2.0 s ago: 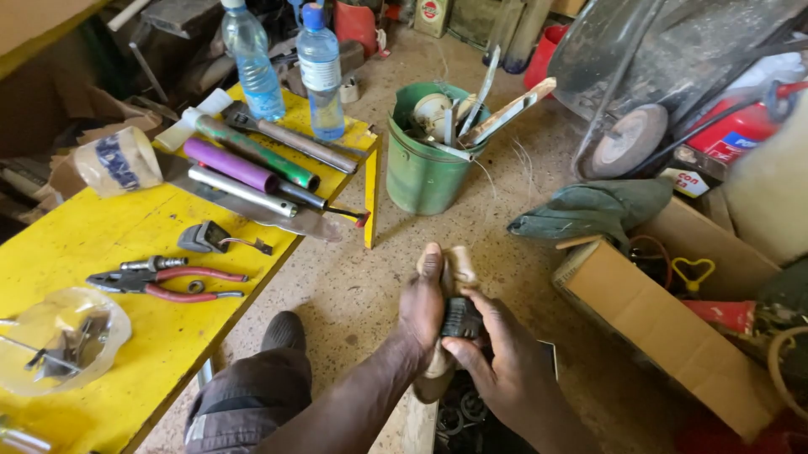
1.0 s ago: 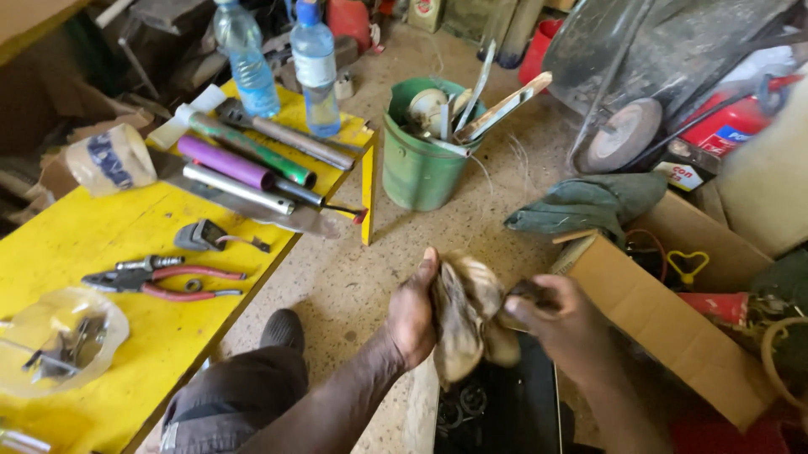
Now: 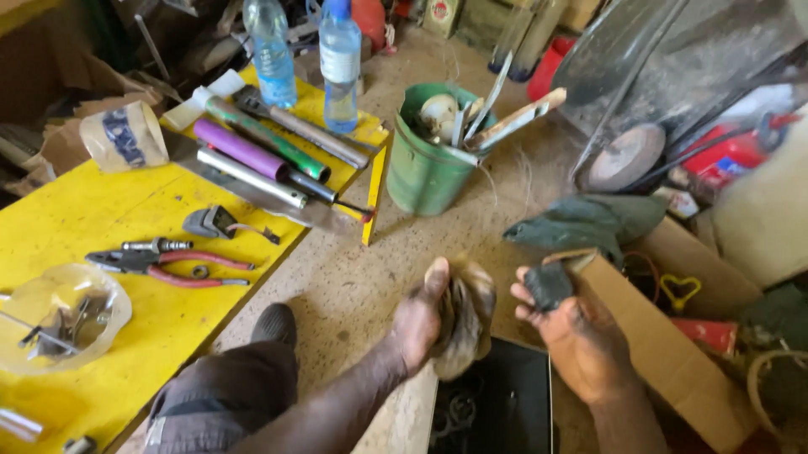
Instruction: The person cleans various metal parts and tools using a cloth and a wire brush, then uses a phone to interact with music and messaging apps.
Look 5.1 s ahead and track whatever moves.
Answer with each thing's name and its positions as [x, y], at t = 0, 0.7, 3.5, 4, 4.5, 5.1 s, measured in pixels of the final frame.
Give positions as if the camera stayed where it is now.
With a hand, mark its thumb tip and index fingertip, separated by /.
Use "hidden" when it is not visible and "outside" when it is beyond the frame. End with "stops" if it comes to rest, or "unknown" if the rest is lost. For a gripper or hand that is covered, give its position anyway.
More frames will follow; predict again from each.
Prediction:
beige cloth rag: [463, 318] [462, 330] [162, 248] stops
small black ribbed part: [548, 285] [518, 287] [133, 316] stops
smartphone in black flip case: hidden outside outside outside [434, 406] [473, 364]
left hand: [442, 262]/[467, 279] [453, 259]/[460, 282] outside outside outside/[431, 429] [447, 388]/[447, 359]
right hand: [570, 309]/[548, 266] [544, 299]/[521, 277] unknown

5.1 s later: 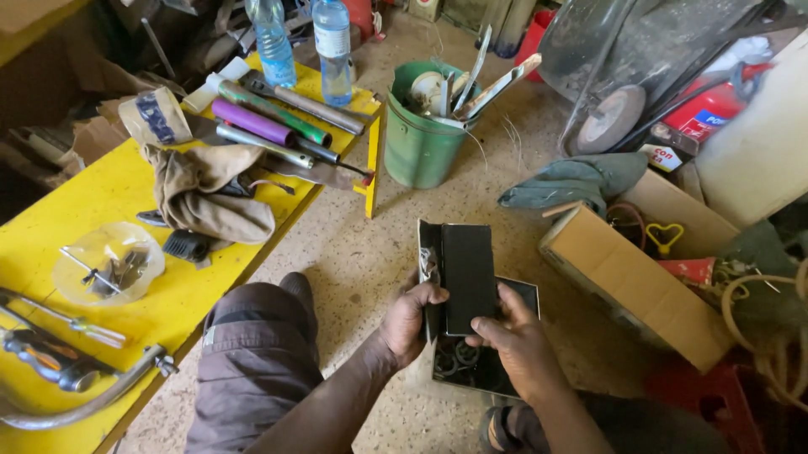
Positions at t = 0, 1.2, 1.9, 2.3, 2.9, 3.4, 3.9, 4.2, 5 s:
smartphone in black flip case: [465, 280] [473, 276] [476, 279] [477, 282] [486, 287] stops
left hand: [443, 293]/[442, 273] [446, 304]/[442, 282] [450, 307]/[450, 283] [451, 310]/[453, 280] [459, 314]/[464, 280] [457, 314]/[460, 279] [458, 317]/[463, 277] [456, 317]/[456, 285] [455, 314]/[458, 286]
right hand: [475, 319]/[493, 282] [500, 312]/[507, 280] [483, 317]/[494, 280] [505, 315]/[506, 284] [491, 329]/[499, 283] [488, 326]/[498, 278] [516, 314]/[507, 288] [508, 336]/[501, 290] [501, 344]/[500, 287]

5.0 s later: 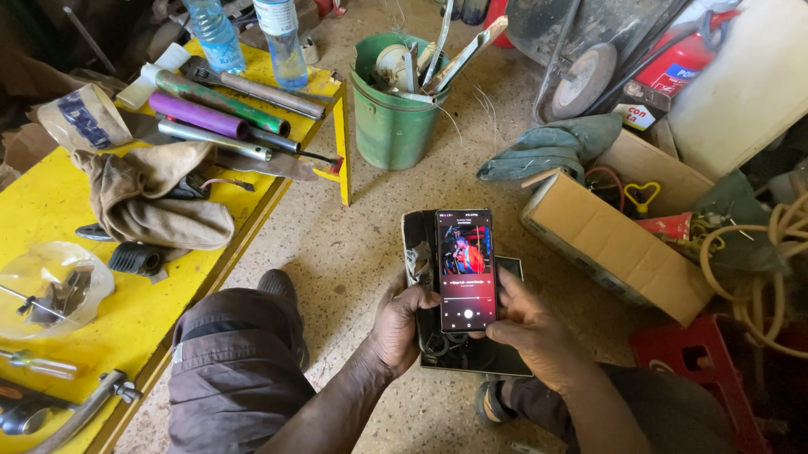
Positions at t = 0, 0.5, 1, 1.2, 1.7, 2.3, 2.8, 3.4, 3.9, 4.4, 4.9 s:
smartphone in black flip case: [462, 270] [463, 272] [464, 273] [464, 272] [464, 273] [465, 273] [469, 282] [470, 285] stops
right hand: [484, 329]/[479, 268] [488, 321]/[477, 267] [488, 321]/[475, 267] [490, 320]/[477, 267] [490, 322]/[477, 269] [494, 319]/[475, 272] [497, 302]/[480, 279] [495, 304]/[478, 282] [495, 309]/[481, 282] [495, 315]/[480, 283] [492, 317]/[479, 284]

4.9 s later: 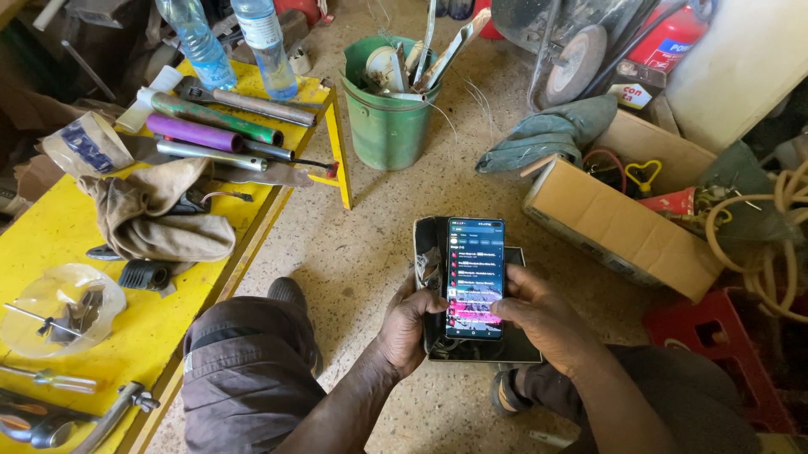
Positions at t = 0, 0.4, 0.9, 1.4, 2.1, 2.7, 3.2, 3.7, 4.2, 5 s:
right hand: [491, 305]/[478, 274] [490, 306]/[478, 277] [498, 287]/[484, 281] [498, 288]/[485, 277] [477, 312]/[483, 265] [485, 291]/[481, 273] [491, 291]/[484, 267] [478, 308]/[481, 260] [475, 312]/[477, 256] [476, 284]/[475, 258]

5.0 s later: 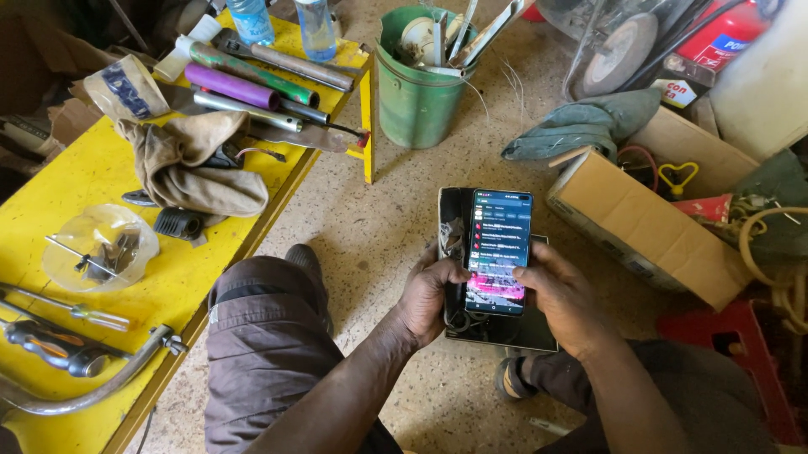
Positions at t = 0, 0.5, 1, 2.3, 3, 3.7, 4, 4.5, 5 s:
right hand: [509, 268]/[508, 243] [516, 275]/[508, 246] [524, 263]/[504, 242] [516, 269]/[510, 246] [519, 263]/[510, 243] [513, 279]/[499, 259] [509, 288]/[499, 260] [514, 279]/[499, 259] [513, 275]/[499, 258]

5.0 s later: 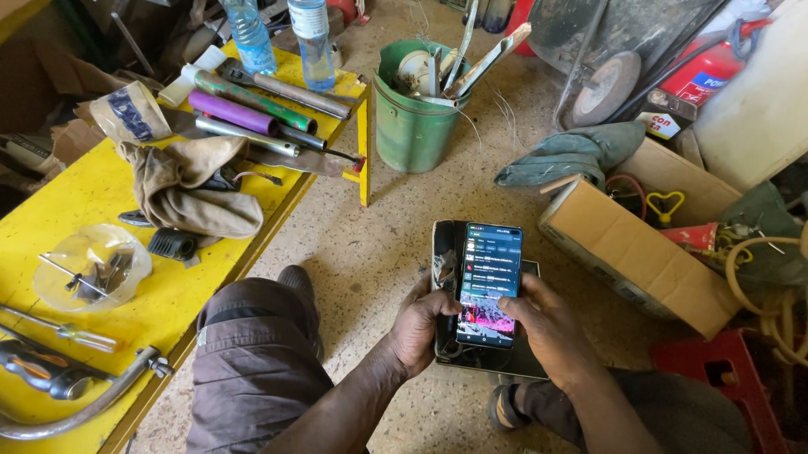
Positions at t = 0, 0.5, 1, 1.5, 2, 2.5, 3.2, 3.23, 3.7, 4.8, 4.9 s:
left hand: [457, 309]/[459, 274] [461, 312]/[466, 278] [462, 314]/[470, 277] [459, 311]/[464, 277] [460, 312]/[465, 277] [456, 310]/[458, 279] [445, 300]/[442, 286] [445, 299]/[439, 288] [444, 300]/[438, 287] [460, 312]/[467, 277] [460, 312]/[467, 277]
right hand: [501, 298]/[488, 281] [497, 296]/[489, 287] [496, 293]/[487, 282] [496, 290]/[486, 281] [496, 289]/[487, 281] [520, 284]/[528, 271] [497, 332]/[494, 265] [497, 332]/[494, 264] [497, 330]/[501, 264] [506, 293]/[493, 287] [497, 306]/[492, 289]

